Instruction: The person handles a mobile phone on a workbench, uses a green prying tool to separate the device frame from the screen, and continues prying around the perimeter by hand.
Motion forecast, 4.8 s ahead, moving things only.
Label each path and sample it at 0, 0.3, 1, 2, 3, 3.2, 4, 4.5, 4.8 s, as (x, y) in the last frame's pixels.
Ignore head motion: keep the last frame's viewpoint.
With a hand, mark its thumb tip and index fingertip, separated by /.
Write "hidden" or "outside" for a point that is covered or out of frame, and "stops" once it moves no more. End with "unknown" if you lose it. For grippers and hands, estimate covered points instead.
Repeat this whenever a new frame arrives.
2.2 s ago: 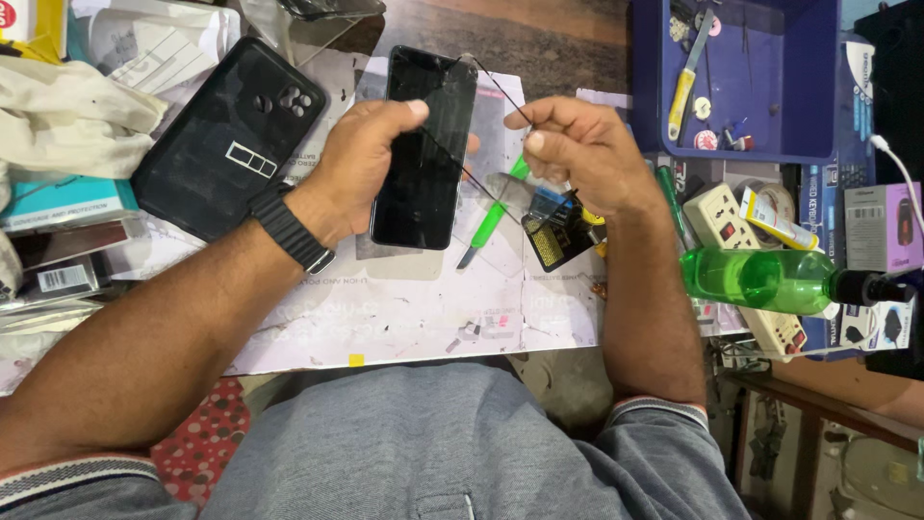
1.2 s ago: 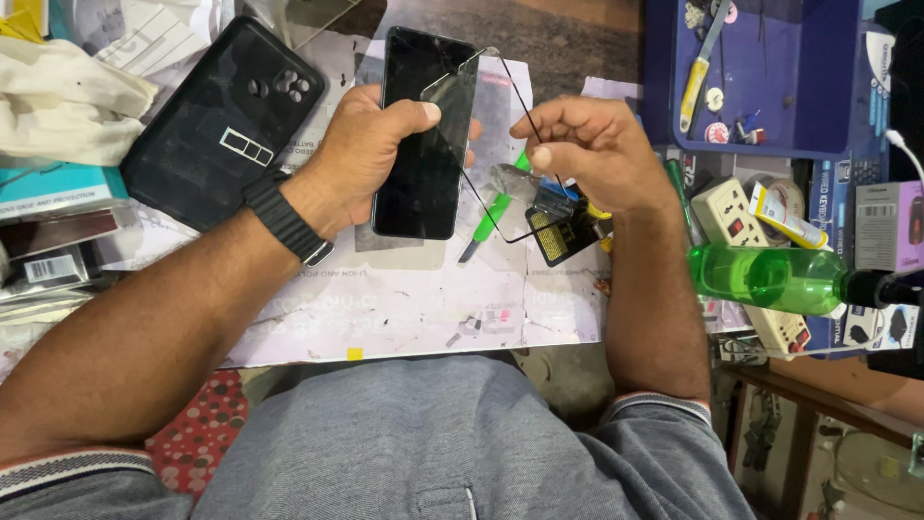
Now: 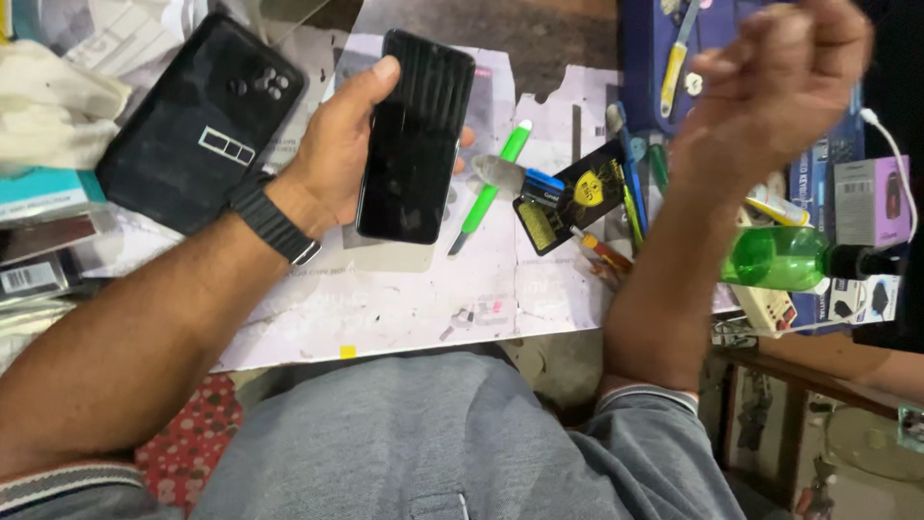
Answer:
blue-edged smartphone: (414, 139) (421, 142) (421, 155) (434, 168) (424, 181) (421, 166) (414, 175) (406, 179) (416, 171)
metal pry spatula with blue-black handle: (520, 179) (520, 179) (537, 165) hidden (579, 176) stops
left hand: (385, 57)/(462, 85) (387, 62)/(460, 88) (389, 70)/(454, 107) (392, 78)/(470, 116) (394, 83)/(475, 122) (377, 68)/(464, 102) (370, 68)/(472, 107) (367, 60)/(463, 95) (362, 57)/(469, 94)
right hand: (797, 22)/outside (670, 108)/(674, 113) (550, 186)/(550, 154) (450, 177)/(487, 74) (433, 77)/(459, 126) (402, 138)/(470, 23) (420, 298)/(380, 194) (416, 277)/(405, 169) (415, 264)/(435, 128)

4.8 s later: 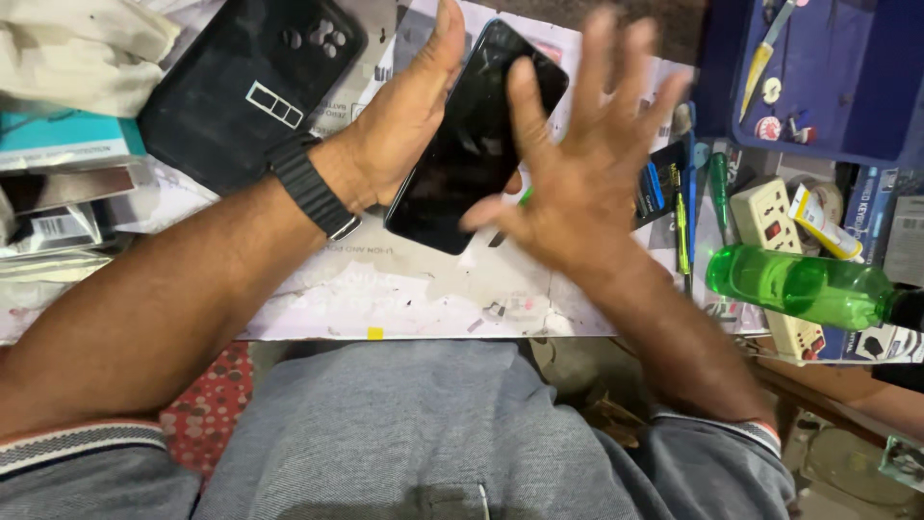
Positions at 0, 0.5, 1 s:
blue-edged smartphone: (474, 137) (533, 93) (461, 198)
left hand: outside/(543, 58) (477, 41)/(545, 95) (488, 58)/(543, 103)
right hand: (456, 238)/(503, 93) (357, 224)/(350, 25) (369, 205)/outside

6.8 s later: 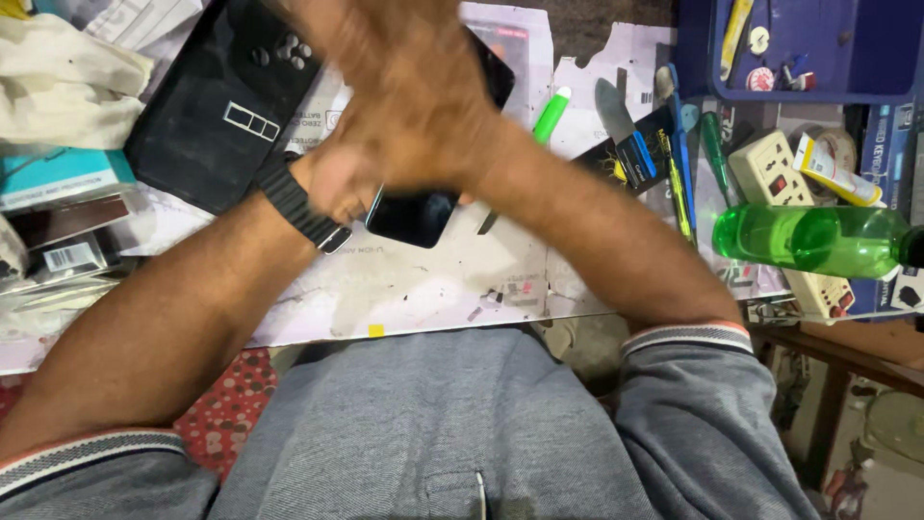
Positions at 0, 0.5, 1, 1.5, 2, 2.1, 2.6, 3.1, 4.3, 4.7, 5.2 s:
blue-edged smartphone: (419, 209) (433, 169) (426, 224) (423, 223) (454, 119) (480, 101) (442, 111) (461, 115) (458, 137) (458, 140) (441, 117)
left hand: (431, 88)/(481, 82) (420, 51)/(491, 94) (420, 77)/(463, 83) (423, 60)/(471, 83) (420, 45)/(491, 90) (419, 50)/(490, 96) (406, 34)/(485, 59) (436, 60)/(480, 74) (449, 70)/(484, 71) (451, 77)/(485, 75) (418, 51)/(449, 46)
right hand: (334, 196)/(318, 20) (365, 121)/outside (361, 233)/(346, 74) (377, 253)/(348, 120) (326, 295)/(295, 179) (351, 290)/(313, 167) (537, 72)/(545, 51) (522, 99)/(514, 98) (488, 148)/(487, 92) (487, 149)/(485, 82) (470, 176)/(458, 114)

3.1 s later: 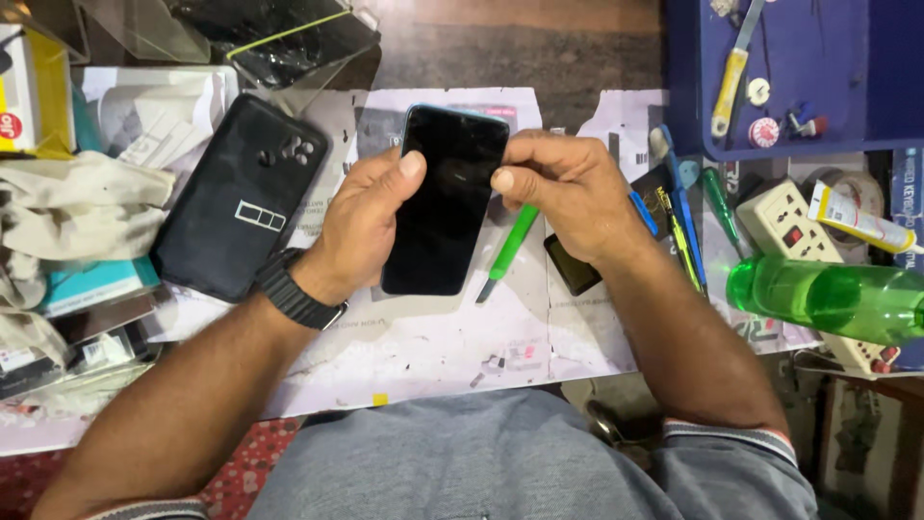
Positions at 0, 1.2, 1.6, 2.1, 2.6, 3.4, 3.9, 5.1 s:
blue-edged smartphone: (443, 199) (440, 221) (440, 223) (426, 203) (425, 221) (467, 195) (453, 196) (455, 201)
left hand: (415, 159)/(458, 162) (427, 166)/(462, 159) (430, 171)/(463, 162) (401, 150)/(430, 140) (409, 156)/(439, 152) (426, 213)/(434, 152) (443, 226)/(427, 137) (453, 236)/(461, 179)
right hand: (498, 181)/(492, 179) (468, 229)/(464, 179) (465, 232)/(461, 171) (455, 253)/(440, 199) (456, 257)/(452, 170) (530, 212)/(535, 188) (490, 257)/(470, 171) (574, 214)/(584, 167)

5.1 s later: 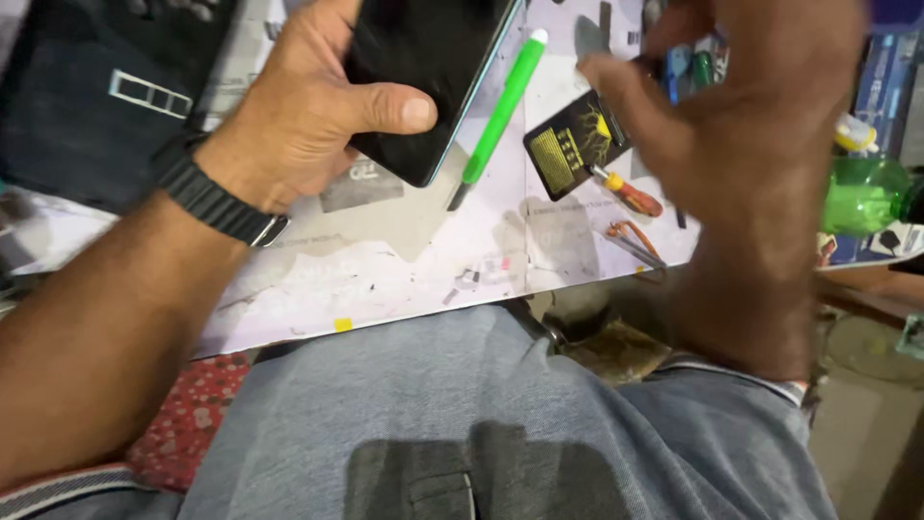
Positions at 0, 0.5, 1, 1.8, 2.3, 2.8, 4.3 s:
blue-edged smartphone: (430, 58) (412, 53) (383, 22) (384, 21) (331, 2) (404, 10) (398, 5)
green utility knife: (500, 118) (482, 95) (664, 165) (539, 229) (559, 83) (482, 46) (482, 46)
left hand: (428, 113)/(438, 23) (410, 102)/(431, 2) (404, 74)/outside (424, 71)/outside (344, 1)/outside (443, 81)/outside (425, 70)/(378, 14)
right hand: (593, 90)/(624, 13) (491, 141)/(513, 49) (545, 165)/(562, 137) (478, 195)/(489, 177) (482, 166)/(496, 90) (532, 169)/(547, 136) (599, 180)/(627, 135)

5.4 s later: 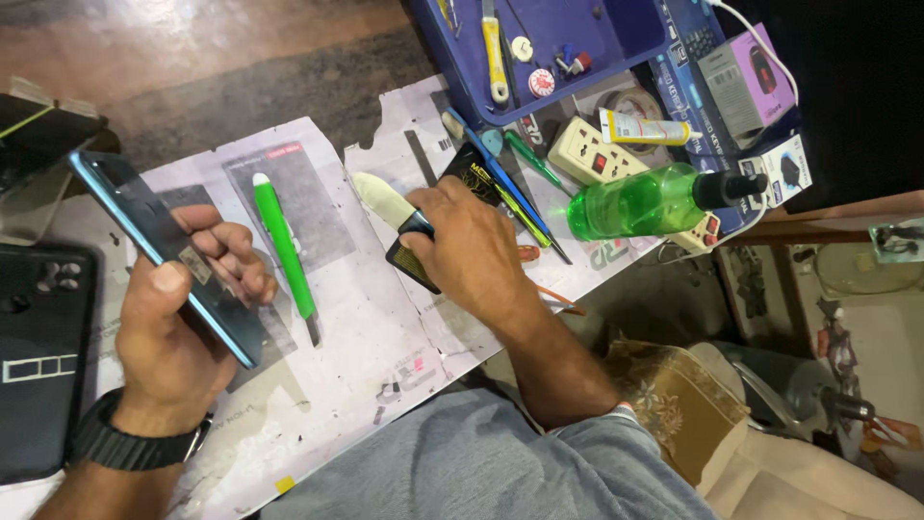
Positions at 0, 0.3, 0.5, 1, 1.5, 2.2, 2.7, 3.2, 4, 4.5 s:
blue-edged smartphone: (170, 257) (168, 254) (179, 253) (183, 255) (220, 248) (206, 266) (214, 262) (219, 279) (258, 301) (251, 307)
green screwdriver: (536, 160) (536, 160) (536, 160) (536, 160) (485, 209) (363, 328) (366, 320) (371, 313) (346, 304) (374, 316)
left hand: (170, 275)/(209, 234) (165, 270)/(206, 223) (165, 269)/(223, 236) (172, 271)/(222, 237) (209, 237)/(224, 195) (212, 282)/(219, 247) (229, 282)/(217, 226) (236, 276)/(223, 229) (228, 272)/(199, 247) (223, 271)/(195, 247)
right hand: (406, 238)/(411, 198) (356, 261)/(364, 206) (333, 294)/(325, 232) (453, 208)/(453, 184) (544, 172)/(544, 151) (333, 338)/(351, 314) (334, 324)/(356, 303) (331, 313)/(313, 288) (302, 324)/(301, 300) (323, 322)/(309, 301)

